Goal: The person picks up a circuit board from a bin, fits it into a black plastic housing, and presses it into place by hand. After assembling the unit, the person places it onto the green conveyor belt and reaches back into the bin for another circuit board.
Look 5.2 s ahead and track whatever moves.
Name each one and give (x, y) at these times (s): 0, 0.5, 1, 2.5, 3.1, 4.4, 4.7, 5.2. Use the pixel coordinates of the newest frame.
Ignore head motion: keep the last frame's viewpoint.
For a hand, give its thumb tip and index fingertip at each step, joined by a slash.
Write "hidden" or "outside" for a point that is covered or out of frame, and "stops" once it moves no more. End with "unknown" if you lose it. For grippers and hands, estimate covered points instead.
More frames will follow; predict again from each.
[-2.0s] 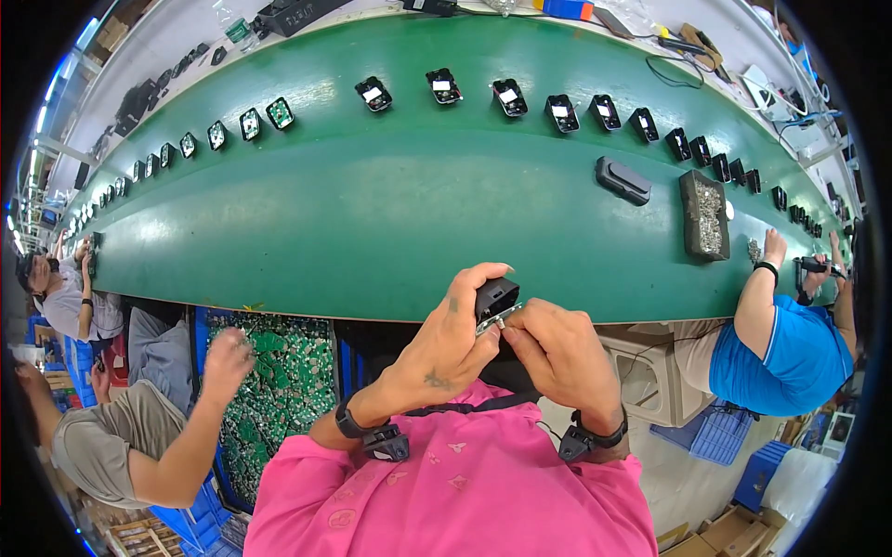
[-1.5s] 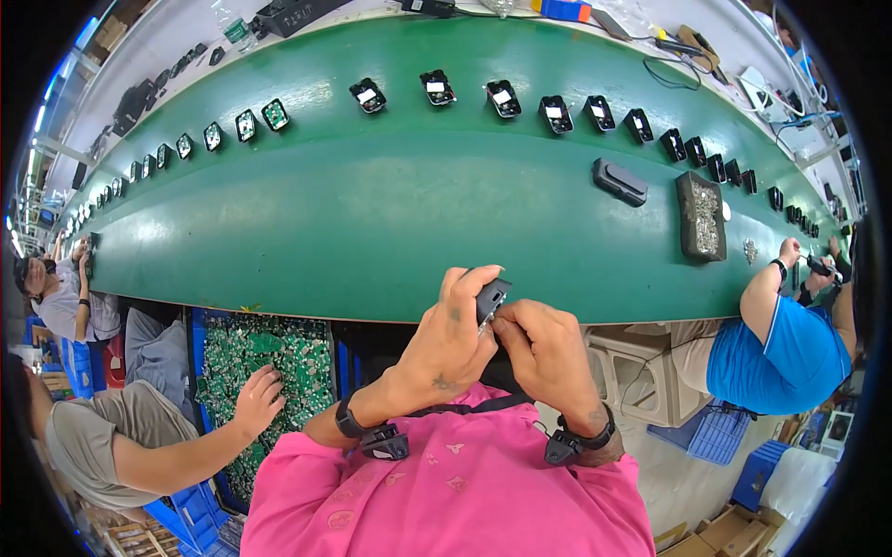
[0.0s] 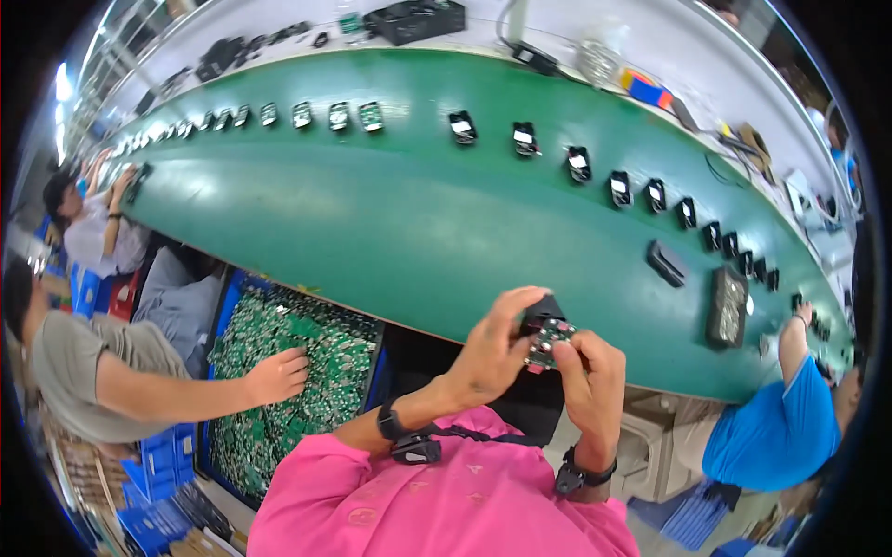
black plastic housing: (544, 317) (545, 327) (539, 322) (412, 113) (399, 120) stops
green circuit board: (549, 343) (543, 336) (537, 326) (414, 112) (399, 120) stops
left hand: (529, 336)/(545, 287) (531, 337)/(540, 303) (529, 321)/(542, 290) (410, 113)/(410, 115) (243, 467)/(238, 463) (252, 469)/(227, 459) (243, 461)/(232, 451) (241, 466)/(232, 457)
right hand: (556, 347)/(563, 355) (551, 337)/(559, 346) (550, 325)/(555, 296) (483, 215)/(490, 206) (307, 407)/(315, 402) (270, 457)/(266, 440) (260, 465)/(253, 433) (258, 465)/(254, 446)

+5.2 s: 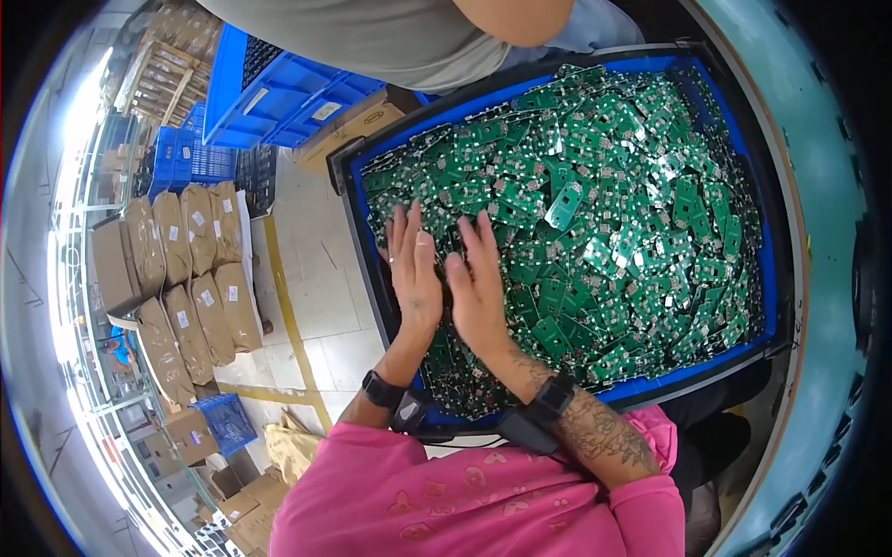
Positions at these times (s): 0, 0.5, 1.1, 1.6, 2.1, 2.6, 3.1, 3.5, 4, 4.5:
bunch of green circuit boards: (445, 251) (507, 256) (833, 354) (789, 478) (793, 484) stops
bunch of green circuit boards: hidden hidden hidden hidden hidden hidden hidden (509, 206) (493, 195) (529, 198)
left hand: (424, 235)/(411, 204) (524, 258)/(503, 213) (814, 431)/(841, 394) (781, 509)/(800, 490) (792, 173)/(778, 151) (547, 242)/(553, 157) (525, 222)/(556, 170) (482, 176)/(487, 136) (476, 193)/(490, 150) (532, 186)/(518, 150)
right hand: (458, 259)/(469, 224) (540, 255)/(508, 236) (811, 421)/(827, 390) (769, 514)/(769, 510) (799, 434)/(804, 401) (581, 217)/(559, 217) (581, 232)/(577, 223) (510, 247)/(553, 213) (499, 212)/(517, 199) (562, 191)/(522, 178)

